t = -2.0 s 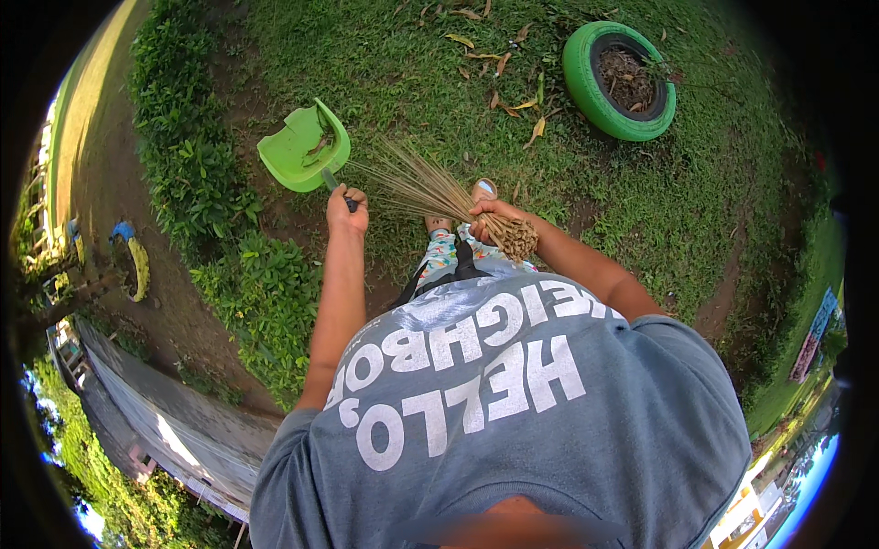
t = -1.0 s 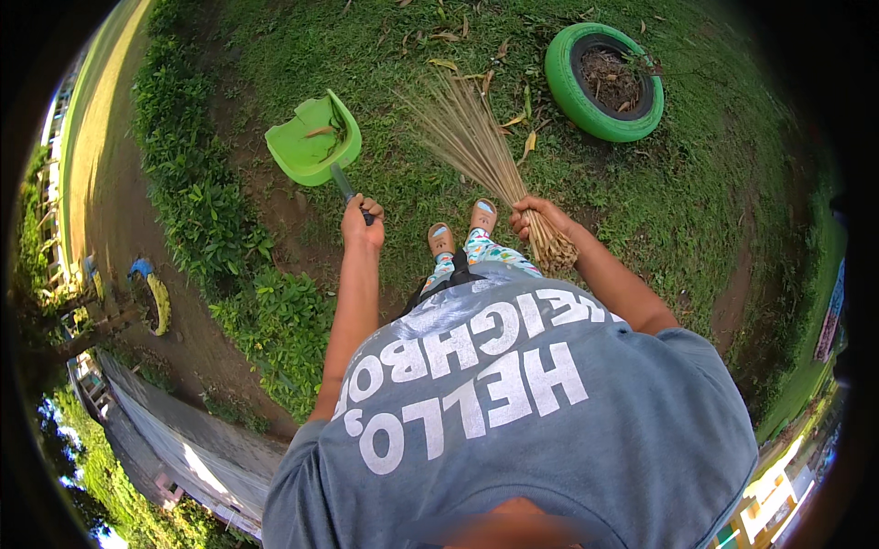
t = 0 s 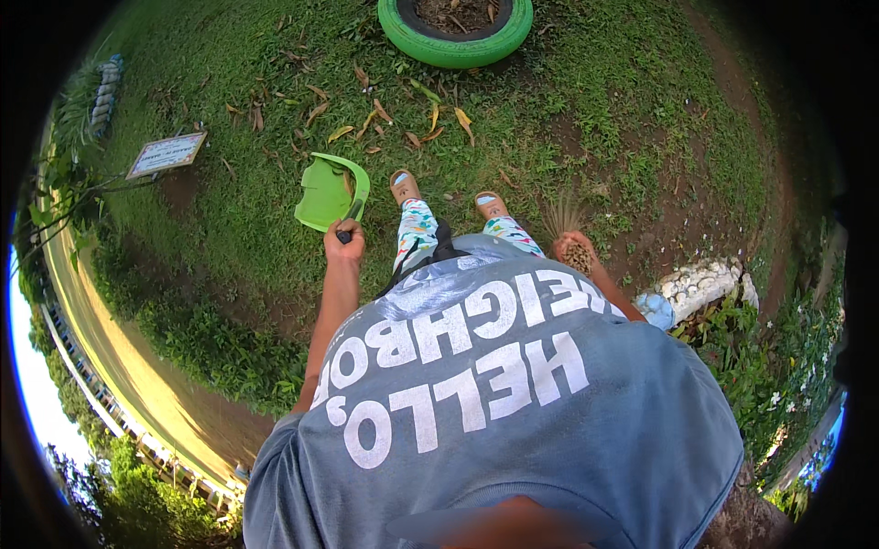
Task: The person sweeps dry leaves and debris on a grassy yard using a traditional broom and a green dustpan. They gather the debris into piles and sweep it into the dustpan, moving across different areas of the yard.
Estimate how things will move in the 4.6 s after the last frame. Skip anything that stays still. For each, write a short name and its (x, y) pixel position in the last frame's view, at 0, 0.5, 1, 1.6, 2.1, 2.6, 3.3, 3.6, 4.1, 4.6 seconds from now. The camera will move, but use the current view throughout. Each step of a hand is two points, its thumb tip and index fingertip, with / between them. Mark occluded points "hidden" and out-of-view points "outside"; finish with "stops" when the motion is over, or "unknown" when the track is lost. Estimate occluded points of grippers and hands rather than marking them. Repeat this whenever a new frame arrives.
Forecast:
green dustpan: (332, 195) (347, 151) (333, 145) (321, 149) (310, 155) (293, 168) (299, 161) (306, 161) (316, 211) (330, 231)
stick broom: (569, 233) (569, 218) (469, 133) (396, 102) (443, 174) (398, 103) (313, 13) (206, 44) (286, 71) (322, 75)
left hand: (338, 219)/(338, 224) (334, 192)/(334, 194) (330, 187)/(330, 190) (323, 192)/(324, 196) (316, 201)/(317, 205) (309, 200)/(309, 205) (320, 174)/(323, 178) (325, 175)/(331, 180) (357, 208)/(362, 198) (353, 236)/(361, 240)
right hand: (569, 233)/(572, 242) (573, 236)/(567, 237) (500, 188)/(496, 172) (411, 135)/(422, 122) (442, 172)/(447, 178) (438, 124)/(440, 130) (345, 28)/(352, 36) (271, 11)/(276, 25) (296, 75)/(304, 72) (328, 82)/(340, 82)

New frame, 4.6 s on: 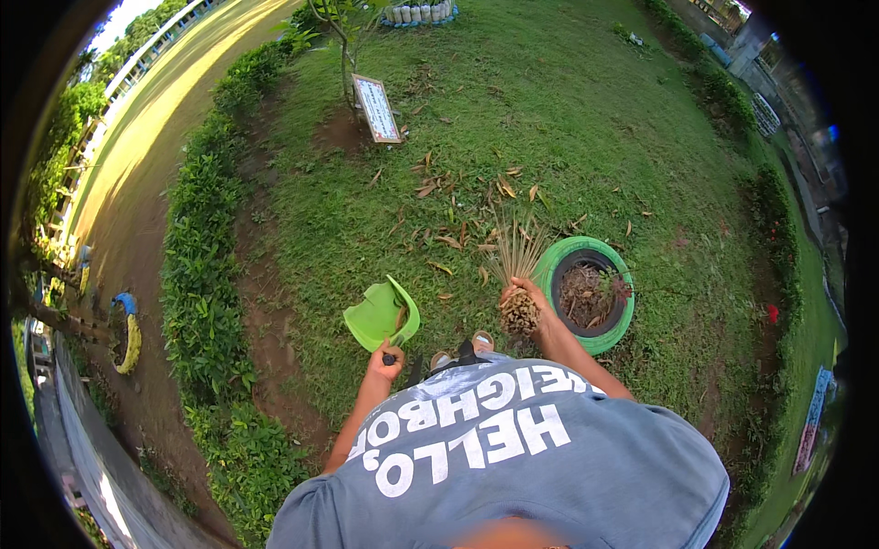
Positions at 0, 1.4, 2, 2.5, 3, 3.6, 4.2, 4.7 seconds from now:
green dustpan: (382, 316) (389, 327) (417, 250) (412, 273) (383, 290) (337, 298) (329, 302) (334, 285)
stick broom: (518, 272) (559, 227) (585, 216) (584, 221) (504, 287) (454, 274) (466, 242) (503, 188)
left hand: (385, 336)/(387, 344) (397, 335)/(397, 338) (426, 282)/(427, 288) (419, 294)/(419, 301) (395, 307)/(395, 312) (354, 316)/(355, 322) (347, 323)/(348, 329) (353, 296)/(352, 300)
right hand: (514, 278)/(518, 288) (563, 255)/(565, 247) (587, 234)/(590, 226) (582, 243)/(590, 235) (524, 288)/(518, 291) (474, 295)/(473, 300) (467, 263)/(469, 269) (503, 204)/(505, 203)

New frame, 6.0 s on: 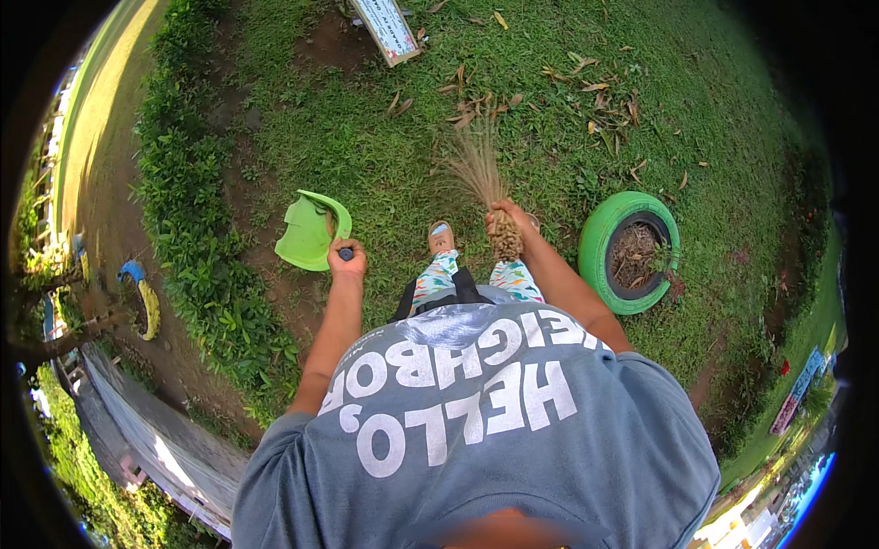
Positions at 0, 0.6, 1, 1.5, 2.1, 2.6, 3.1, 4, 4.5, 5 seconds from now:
green dustpan: (315, 232) (321, 201) (320, 180) (310, 133) (253, 129) (299, 126) (322, 100) (344, 83) (339, 95) (337, 81)
stick broom: (488, 187) (491, 149) (486, 153) (517, 130) (447, 102) (470, 59) (426, 159) (457, 134) (446, 163) (467, 120)
left hand: (337, 237)/(338, 240) (341, 217)/(339, 221) (344, 192)/(341, 198) (330, 142)/(327, 145) (273, 142)/(271, 145) (303, 142)/(299, 145) (328, 132)/(321, 137) (345, 122)/(337, 126) (341, 126)/(336, 129) (338, 120)/(332, 124)
right hand: (494, 203)/(495, 203) (493, 179)/(503, 166) (511, 180)/(504, 185) (514, 145)/(506, 153) (452, 115)/(440, 120) (473, 68)/(468, 75) (439, 173)/(433, 178) (463, 184)/(449, 183) (447, 212)/(457, 203) (456, 164)/(475, 158)

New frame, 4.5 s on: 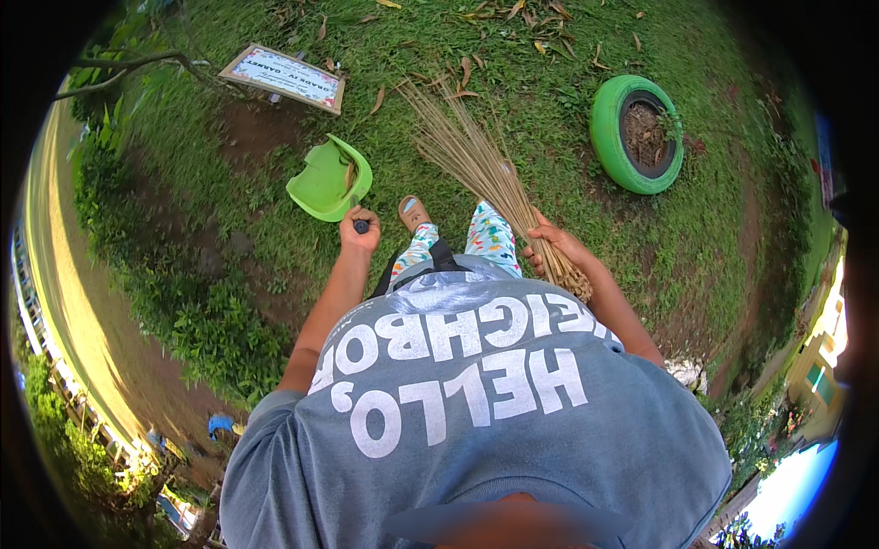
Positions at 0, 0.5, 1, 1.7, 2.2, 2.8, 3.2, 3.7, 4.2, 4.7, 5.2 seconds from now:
green dustpan: (331, 180) (319, 170) (322, 189) (289, 244) (323, 206) (375, 122) (394, 107) (401, 84) (397, 89) (398, 77) (396, 85)
stick broom: (494, 185) (486, 134) (462, 134) (419, 89) (464, 136) (515, 77) (531, 21) outside outside outside outside
left hand: (358, 206)/(355, 212) (352, 203)/(349, 211) (351, 214)/(349, 220) (323, 249)/(323, 258) (349, 227)/(348, 237) (403, 153)/(402, 161) (416, 138)/(414, 145) (411, 114)/(407, 120) (424, 111)/(423, 117) (433, 96)/(433, 100) (433, 109)/(435, 114)
right hand: (531, 232)/(524, 213) (512, 186)/(512, 164) (489, 156)/(482, 160) (435, 88)/(435, 96) (499, 136)/(491, 139) (545, 73)/(538, 77) (562, 40)/(553, 36) outside outside outside outside

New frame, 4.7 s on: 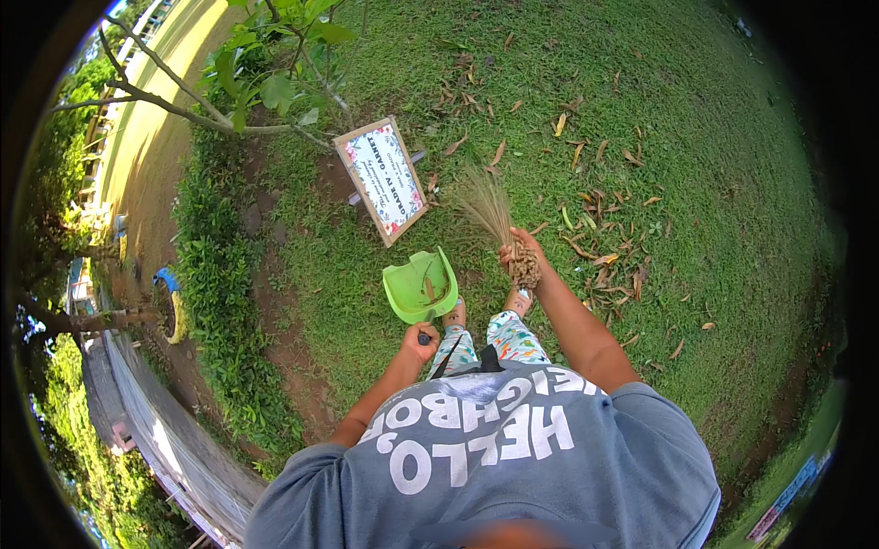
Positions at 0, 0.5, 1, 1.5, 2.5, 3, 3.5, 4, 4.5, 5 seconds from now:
green dustpan: (420, 287) (418, 287) (410, 288) (402, 284) (398, 291) (405, 289) (410, 288) (433, 283) (470, 244) (534, 207)
stick broom: (500, 228) (455, 198) (443, 196) (450, 174) (438, 227) (441, 241) (480, 216) (539, 248) (582, 274) (593, 360)
left hand: (426, 322)/(422, 326) (419, 329)/(417, 333) (413, 326)/(411, 331) (405, 326)/(402, 331) (401, 328)/(397, 331) (404, 327)/(399, 332) (405, 328)/(401, 332) (419, 315)/(413, 317) (451, 268)/(442, 270) (504, 224)/(499, 223)
right hand: (516, 226)/(507, 239) (453, 210)/(456, 208) (445, 201)/(447, 200) (445, 181)/(452, 181) (436, 236)/(440, 234) (437, 248)/(436, 253) (468, 233)/(485, 224) (536, 255)/(535, 251) (581, 299)/(579, 291) (547, 424)/(561, 414)

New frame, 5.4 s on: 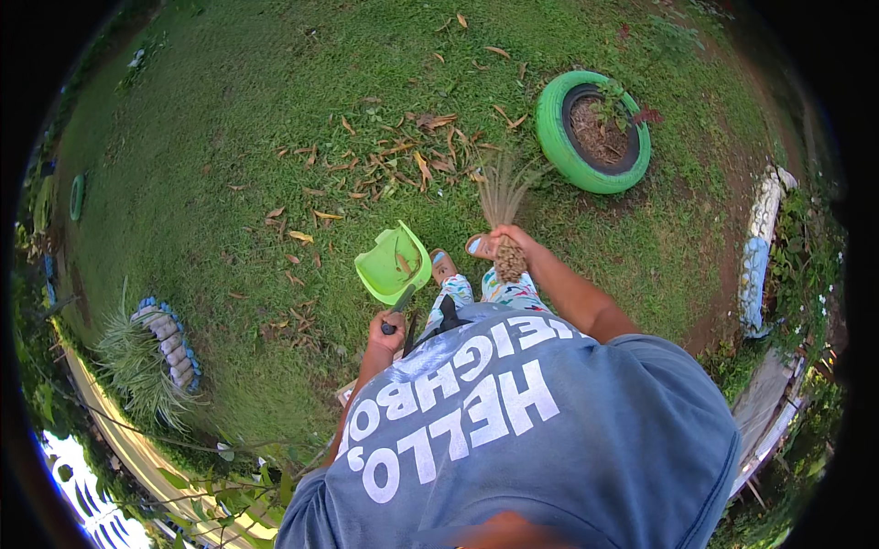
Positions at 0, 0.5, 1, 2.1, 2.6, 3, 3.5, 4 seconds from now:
green dustpan: (394, 266) (408, 244) (413, 230) (408, 231) (407, 234) (411, 237) (410, 234) (439, 225)
stick broom: (504, 220) (551, 222) (550, 185) (551, 143) (537, 114) (459, 128) (453, 167) (574, 264)
left hand: (390, 309)/(388, 315) (398, 289)/(394, 294) (407, 279)/(404, 284) (411, 280)/(410, 286) (410, 286)/(409, 293) (411, 287)/(409, 294) (406, 287)/(403, 293) (435, 267)/(426, 270)
right hand: (501, 235)/(503, 242) (538, 235)/(540, 243) (547, 211)/(549, 206) (552, 171)/(550, 165) (548, 152)/(560, 138) (470, 161)/(472, 164) (457, 190)/(461, 197) (584, 329)/(583, 316)

